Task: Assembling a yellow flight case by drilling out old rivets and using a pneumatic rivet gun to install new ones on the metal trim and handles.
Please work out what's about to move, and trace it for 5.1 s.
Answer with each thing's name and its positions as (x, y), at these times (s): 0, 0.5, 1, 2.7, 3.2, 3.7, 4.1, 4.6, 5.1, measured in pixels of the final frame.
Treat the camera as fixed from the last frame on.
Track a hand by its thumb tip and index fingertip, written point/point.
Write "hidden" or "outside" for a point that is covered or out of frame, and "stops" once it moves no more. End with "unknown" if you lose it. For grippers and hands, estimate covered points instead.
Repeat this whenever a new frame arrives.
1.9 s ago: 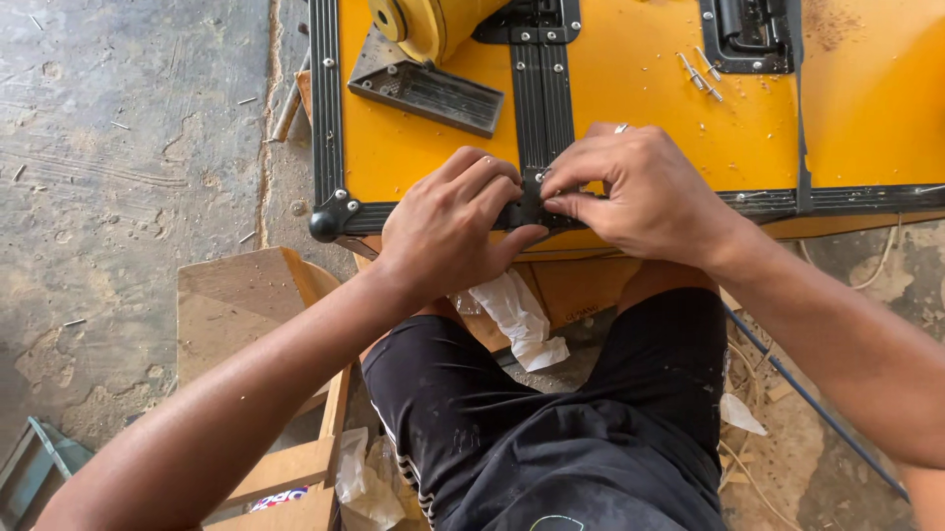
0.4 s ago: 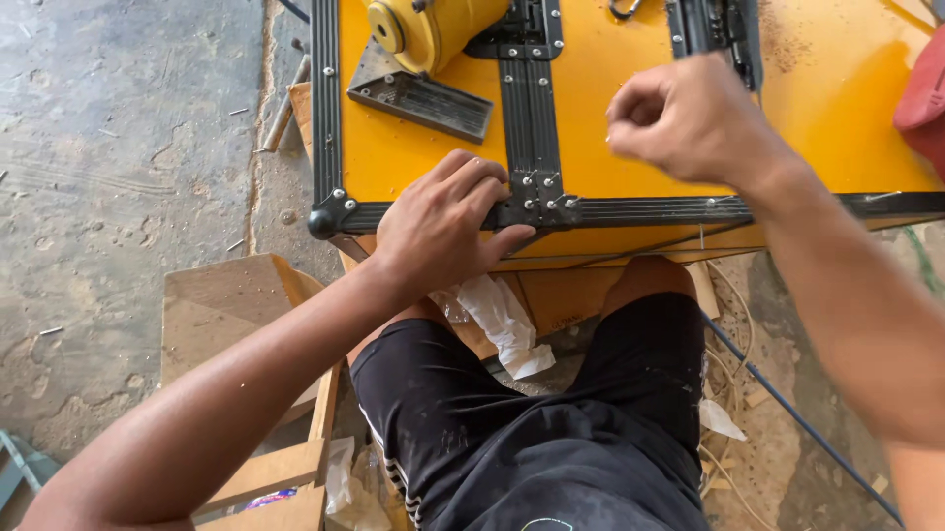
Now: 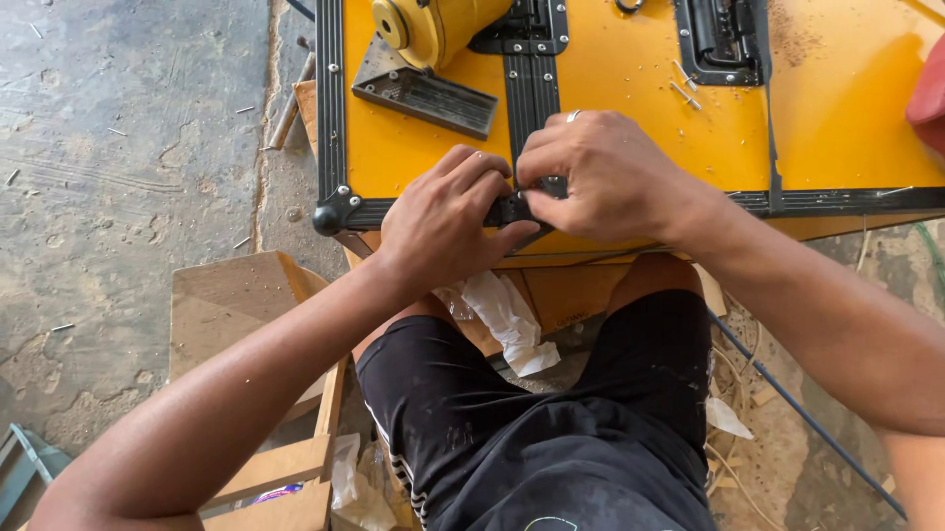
yellow pneumatic rivet gun: (436, 25) (436, 25) outside (139, 382) (170, 388) (200, 435) (561, 403) outside (700, 373)
blue air hose: (300, 9) (300, 9) outside (231, 146) (235, 146) (287, 208) (388, 165) (610, 298) (313, 198)
left hand: (535, 224)/(505, 192) (533, 223)/(502, 195) (493, 22)/outside (184, 384)/(93, 300) (211, 365)/(105, 295) (251, 385)/(135, 300) outside/(725, 268) (757, 303)/(703, 297) (688, 227)/(703, 225)
right hand: (525, 194)/(532, 200) (531, 202)/(532, 176) (667, 154)/(660, 139) unknown

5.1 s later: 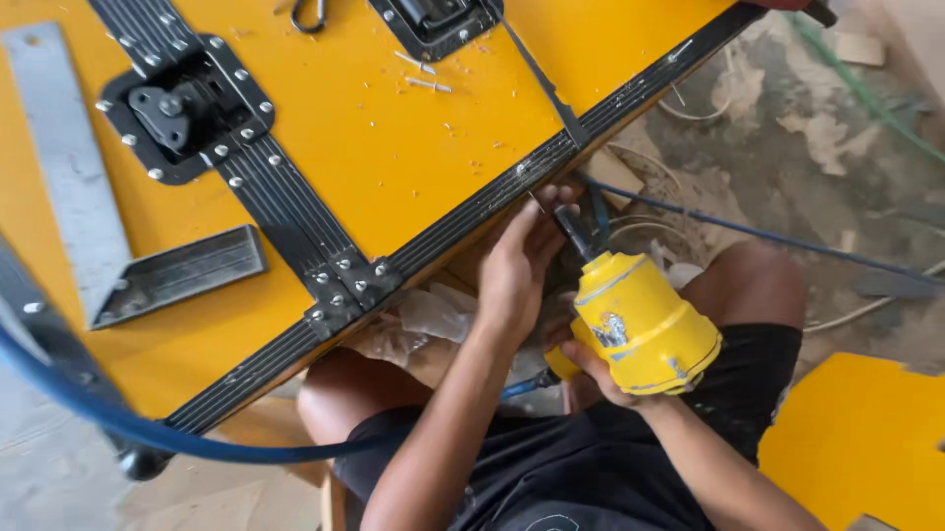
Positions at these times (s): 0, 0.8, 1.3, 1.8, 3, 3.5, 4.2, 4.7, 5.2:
yellow pneumatic rivet gun: (635, 324) (643, 318) (631, 328) (622, 327) (626, 328) (612, 307) (625, 302) (618, 302) (615, 301)
blue air hose: (162, 435) (213, 469) (204, 467) (208, 470) (204, 474) (214, 490) (211, 487) (219, 490) (217, 501)
left hand: (542, 204)/(557, 187) (543, 210)/(552, 189) (535, 196)/(554, 184) (538, 195)/(556, 182) (540, 195)/(558, 183) (559, 210)/(571, 197) (541, 298)/(560, 287) (546, 311)/(549, 307) (508, 253)/(511, 251)
right hand: (549, 347)/(559, 313) (569, 354)/(569, 345) (556, 354)/(553, 315) (543, 352)/(543, 311) (555, 357)/(549, 316) (538, 334)/(523, 310) (560, 325)/(560, 281) (548, 334)/(546, 283) (551, 331)/(541, 297)

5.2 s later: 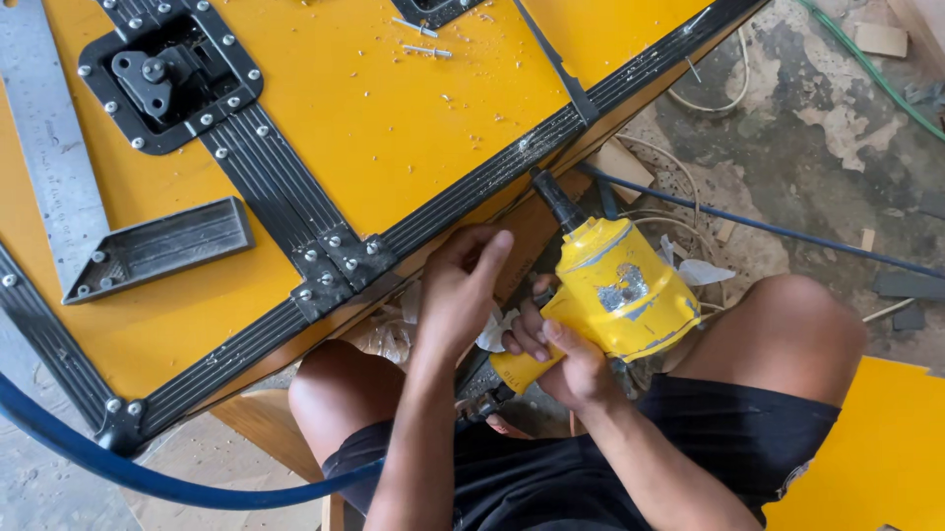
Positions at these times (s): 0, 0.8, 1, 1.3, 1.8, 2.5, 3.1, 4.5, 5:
yellow pneumatic rivet gun: (617, 292) (628, 284) (653, 293) (716, 304) (757, 294) (777, 206) (770, 191) outside outside
blue air hose: (192, 488) (319, 439) (346, 439) (347, 459) (396, 465) (421, 404) (416, 392) (704, 410) (737, 395)
left hand: (505, 240)/(509, 240) (448, 282)/(459, 257) (478, 253)/(498, 245) (558, 204)/(587, 215) (592, 184)/(605, 202) (691, 75)/(709, 67) (640, 114)/(659, 102) outside unknown
right hand: (549, 322)/(540, 287) (560, 313)/(563, 285) (585, 322)/(584, 294) (650, 349)/(638, 330) (685, 329)/(671, 306) (723, 229)/(703, 253) (698, 214)/(692, 193) outside/(925, 42) (875, 4)/outside

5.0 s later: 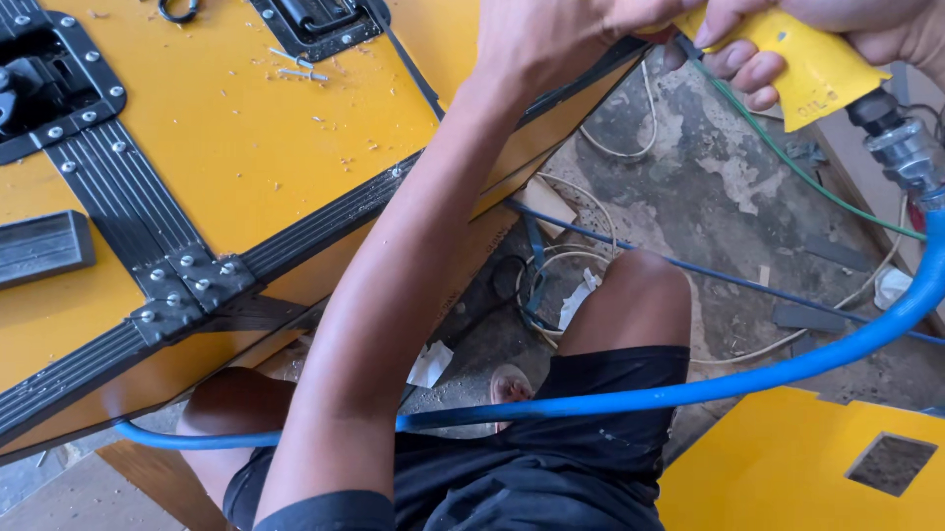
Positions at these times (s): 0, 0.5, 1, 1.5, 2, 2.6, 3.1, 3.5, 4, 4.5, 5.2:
yellow pneumatic rivet gun: (775, 44) (706, 32) (713, 20) (735, 32) (706, 27) (535, 58) (533, 56) (506, 54) (553, 107) (533, 213) (521, 168)
blue air hose: (605, 403) (599, 394) (595, 418) (549, 471) (540, 465) (522, 434) (523, 425) (512, 407) (470, 471) (480, 468) (385, 523)
right hand: (684, 54)/(701, 49) (666, 60)/(678, 49) (665, 32)/(660, 58) (719, 100)/(653, 121) (704, 108)/(632, 132) (556, 145)/(530, 163) (562, 148)/(543, 169) (543, 150)/(557, 142) (573, 225)/(522, 208) (554, 304)/(602, 295) (521, 269)/(579, 290)

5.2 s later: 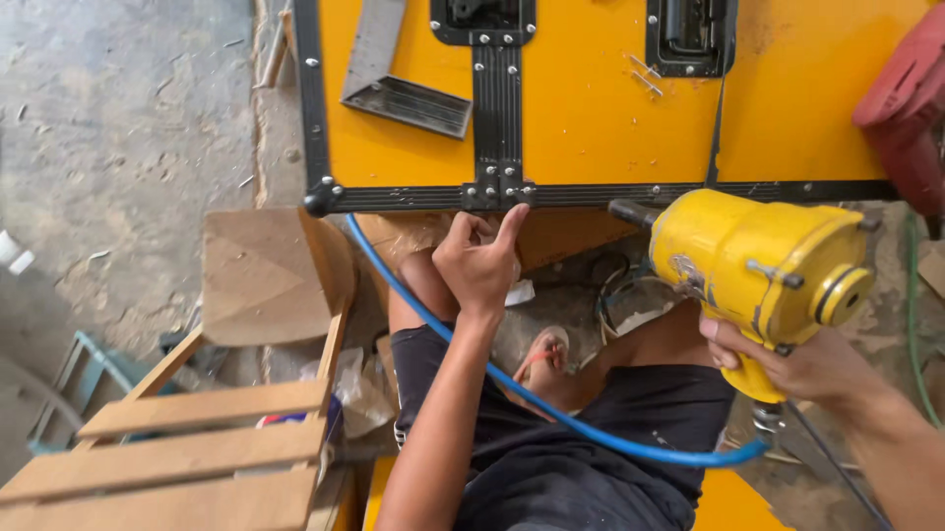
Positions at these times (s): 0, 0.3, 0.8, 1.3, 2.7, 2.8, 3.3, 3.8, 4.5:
yellow pneumatic rivet gun: (753, 268) (783, 265) (663, 232) (628, 202) (665, 333) (648, 349) (657, 319) (621, 243) (596, 252)
blue air hose: (524, 395) (526, 369) (476, 373) (446, 356) (429, 384) (432, 379) (426, 367) (427, 359) (429, 351)
bunch of thin metal rivet stems: hidden hidden hidden hidden (533, 291) (541, 285) (537, 269) hidden hidden
left hand: (520, 207)/(490, 245) (522, 197)/(481, 226) (522, 199)/(493, 218) (516, 201)/(491, 219) (510, 243)/(541, 256) (513, 241)/(545, 249) (523, 224)/(542, 233) (476, 215)/(465, 188) (464, 186)/(468, 164)
right hand: (704, 323)/(730, 359) (750, 330)/(780, 363) (616, 282)/(648, 316) (592, 259)/(626, 284) (615, 404)/(629, 453) (618, 407)/(632, 457) (617, 373)/(635, 425) (572, 305)/(597, 351) (568, 313)/(578, 352)

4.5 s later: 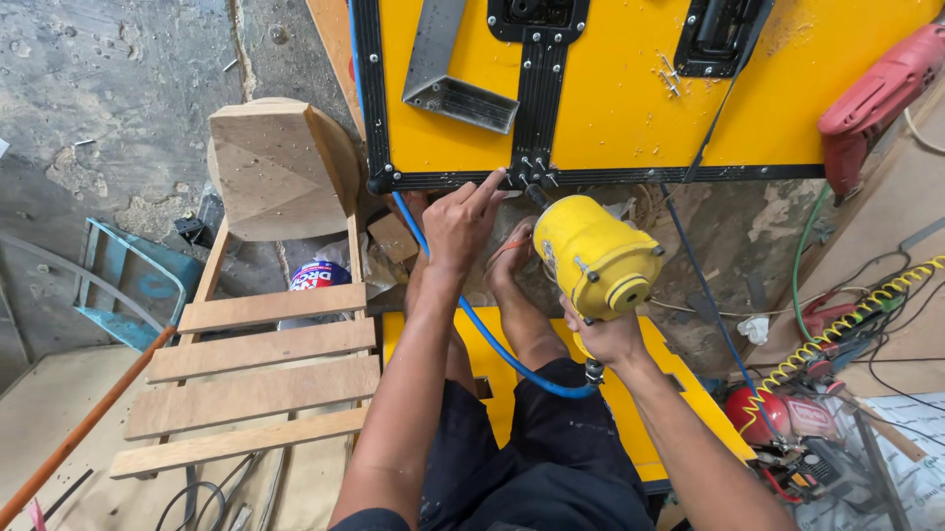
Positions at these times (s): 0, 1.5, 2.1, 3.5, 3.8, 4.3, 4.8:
yellow pneumatic rivet gun: (594, 258) (594, 326) (593, 327) (615, 248) (607, 238) (583, 228) (589, 219)
blue air hose: (472, 317) (477, 321) (482, 324) (479, 327) (473, 318) (494, 296) (457, 279)
left hand: (500, 190)/(504, 172) (512, 200)/(531, 212) (525, 200)/(540, 214) (522, 198)/(493, 208) (529, 197)/(500, 213) stops
right hand: (568, 297)/(572, 328) (578, 347)/(583, 382) (582, 351)/(589, 387) (573, 287)/(584, 320) (571, 279)/(579, 311) (572, 267)/(577, 290) (562, 257)/(571, 277)

